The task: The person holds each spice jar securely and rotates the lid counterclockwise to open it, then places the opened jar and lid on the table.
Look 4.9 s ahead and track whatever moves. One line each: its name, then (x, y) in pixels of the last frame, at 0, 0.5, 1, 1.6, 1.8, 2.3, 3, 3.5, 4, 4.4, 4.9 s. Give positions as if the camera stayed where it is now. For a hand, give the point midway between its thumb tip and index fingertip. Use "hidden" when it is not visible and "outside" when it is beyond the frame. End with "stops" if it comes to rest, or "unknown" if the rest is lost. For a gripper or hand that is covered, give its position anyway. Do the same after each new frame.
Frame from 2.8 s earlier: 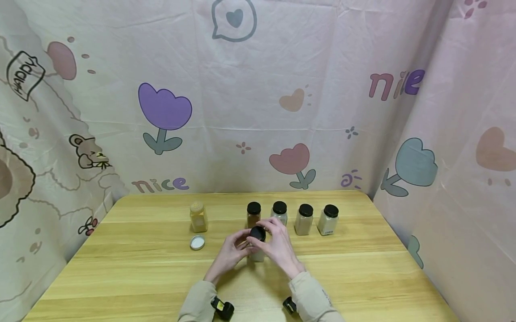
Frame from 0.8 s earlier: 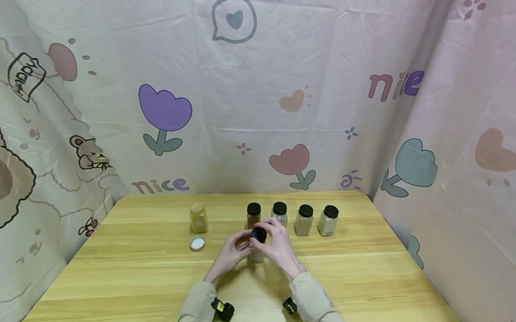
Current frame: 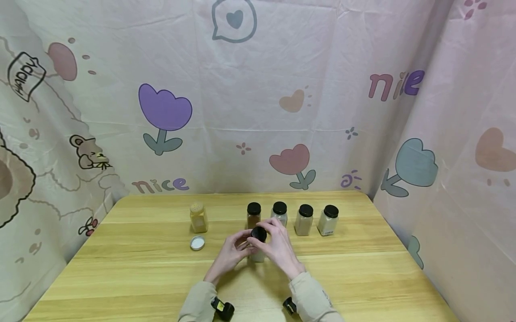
glass jar of pale gray spice: (257, 250) (257, 251) (257, 250) (257, 250) (255, 248) (245, 240) (232, 226) (227, 220) stops
black screw lid with white liner: (259, 233) (259, 235) (259, 234) (259, 234) (260, 232) (258, 228) (257, 230) (254, 235) (248, 241) (243, 243) (234, 244)
left hand: (251, 244) (251, 243) (251, 244) (251, 243) (250, 242) (238, 234) (222, 221) (216, 216) (214, 214) (211, 218) (205, 220)
right hand: (247, 234) (246, 234) (248, 235) (247, 237) (248, 234) (248, 231) (247, 234) (244, 238) (242, 244) (236, 245) (227, 245)

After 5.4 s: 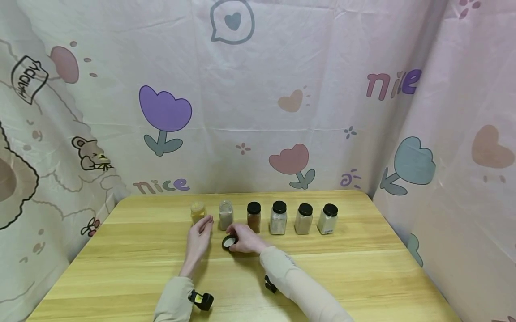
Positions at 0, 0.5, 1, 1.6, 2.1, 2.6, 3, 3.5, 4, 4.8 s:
glass jar of brown spice: (254, 221) (254, 221) (254, 221) (254, 221) (254, 221) (254, 221) (254, 221) (253, 220) (255, 226) (258, 248)
black screw lid: (254, 207) (254, 207) (254, 207) (254, 207) (254, 207) (254, 207) (254, 207) (253, 208) (255, 214) (259, 233)
left hand: (204, 221) (203, 222) (202, 223) (207, 226) (223, 226) (238, 219) (243, 215) (246, 212) (248, 219) (254, 243)
right hand: (222, 244) (219, 243) (219, 242) (237, 245) (255, 243) (257, 243) (257, 242) (258, 242) (259, 241) (255, 236)

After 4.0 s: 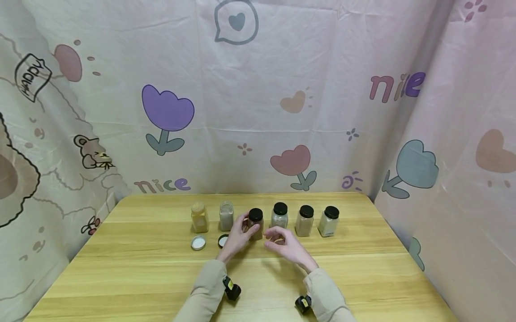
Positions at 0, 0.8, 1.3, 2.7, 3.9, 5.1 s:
glass jar of brown spice: (256, 227) (259, 250) stops
black screw lid: (256, 215) (260, 235) stops
left hand: (249, 220) (254, 245) stops

